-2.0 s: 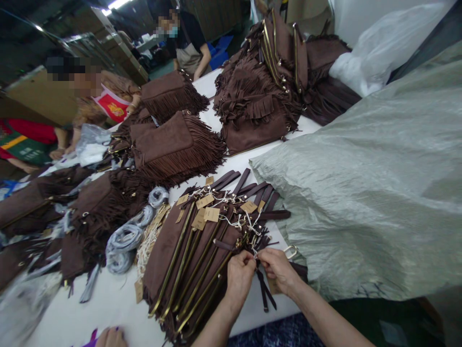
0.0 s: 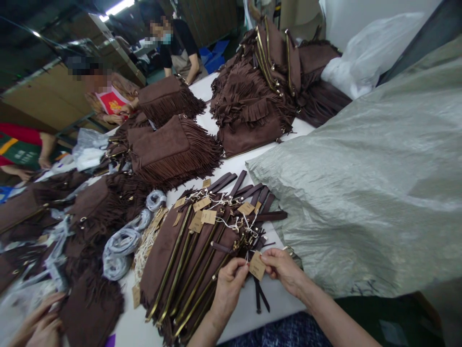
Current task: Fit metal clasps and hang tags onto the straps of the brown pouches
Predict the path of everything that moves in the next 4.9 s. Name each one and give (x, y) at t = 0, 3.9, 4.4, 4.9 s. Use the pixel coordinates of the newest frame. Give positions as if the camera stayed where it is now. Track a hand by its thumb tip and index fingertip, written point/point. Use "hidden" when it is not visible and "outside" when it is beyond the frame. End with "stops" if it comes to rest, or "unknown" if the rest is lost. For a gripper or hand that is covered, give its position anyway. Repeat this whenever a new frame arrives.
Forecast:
kraft paper hang tag with white string: hidden (164, 234) (184, 251) (207, 267)
left hand: (248, 266)/(249, 270) (158, 215)/(159, 220) (178, 253)/(182, 259) (244, 289)/(252, 290)

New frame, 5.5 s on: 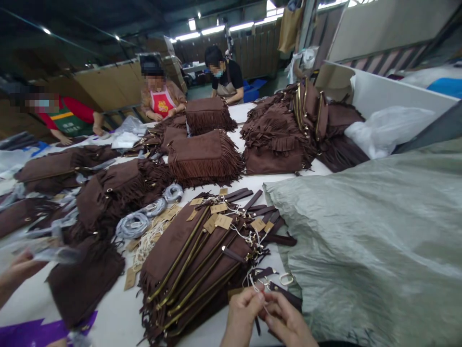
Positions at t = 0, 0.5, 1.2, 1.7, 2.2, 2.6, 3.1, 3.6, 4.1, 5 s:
kraft paper hang tag with white string: (235, 294) (238, 292) (242, 289) (241, 270) hidden hidden hidden (270, 291) hidden hidden
brown wrist strap with metal clasp: (287, 296) (287, 296) (287, 292) (279, 288) (275, 285) (281, 280) (284, 278) (287, 275) (283, 275) (280, 274)
left hand: (264, 292)/(268, 299) (247, 296)/(260, 280) (241, 275)/(244, 281) (235, 265)/(236, 270) (230, 269)/(235, 272) (252, 306)/(247, 289) (250, 280)/(254, 276) (245, 273)/(252, 270) (244, 272)/(250, 271) (245, 273)/(250, 272)
right hand: (266, 312)/(261, 301) (279, 310)/(279, 328) (273, 296)/(272, 310) (265, 278)/(259, 284) (264, 281)/(261, 285) (263, 278)/(262, 283) (262, 276)/(264, 284) (264, 269)/(265, 280) (255, 280)/(256, 293) (249, 279)/(249, 289)

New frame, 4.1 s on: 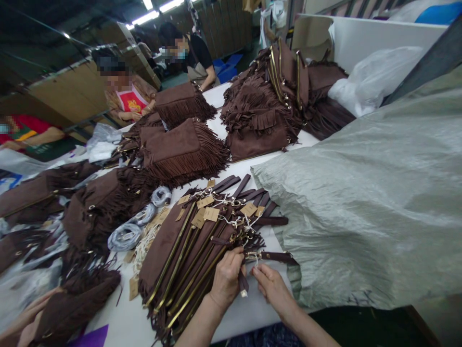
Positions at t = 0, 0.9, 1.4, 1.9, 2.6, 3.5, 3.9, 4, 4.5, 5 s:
left hand: (240, 261)/(246, 260) (241, 262)/(246, 261) (241, 263)/(247, 261) (246, 263)/(247, 258) (241, 263)/(246, 253) (241, 264)/(248, 253) (246, 277)/(255, 266) (248, 284)/(258, 276) (251, 266)/(255, 270) (253, 264)/(254, 271)
right hand: (252, 267)/(255, 278) (246, 267)/(249, 276) (249, 261)/(250, 271) (247, 259)/(247, 265) (250, 256)/(253, 258) (256, 259)/(257, 263) (263, 263)/(265, 267) (263, 264)/(265, 268) (262, 275)/(264, 283) (262, 273)/(264, 280)

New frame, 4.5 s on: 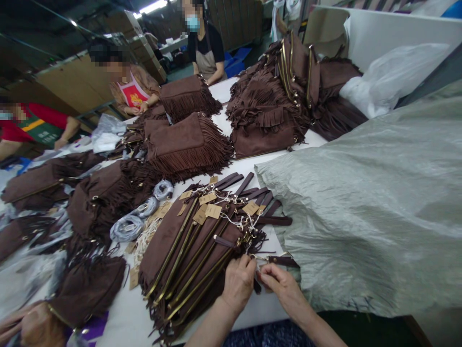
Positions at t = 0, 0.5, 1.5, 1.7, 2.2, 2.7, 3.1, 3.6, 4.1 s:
kraft paper hang tag with white string: hidden hidden hidden hidden (264, 254) (262, 257) (259, 259) (257, 258) (259, 285)
brown wrist strap with metal clasp: (283, 260) (283, 260) (283, 260) (283, 260) (283, 260) (276, 255) (272, 248) (275, 250) (281, 263)
left hand: (251, 264)/(254, 269) (253, 263)/(254, 269) (250, 274)/(256, 276) (252, 277)/(253, 280) (245, 273)/(243, 274) (244, 278)/(243, 278) (245, 281)/(244, 281) (242, 283)/(241, 282) (248, 285)/(245, 290)
right hand: (261, 274)/(263, 282) (261, 272)/(263, 279) (266, 275)/(256, 268) (269, 276)/(256, 268) (269, 269)/(256, 261) (283, 276)/(275, 257) (275, 271)/(260, 250) (266, 260)/(259, 264) (256, 288)/(255, 286)

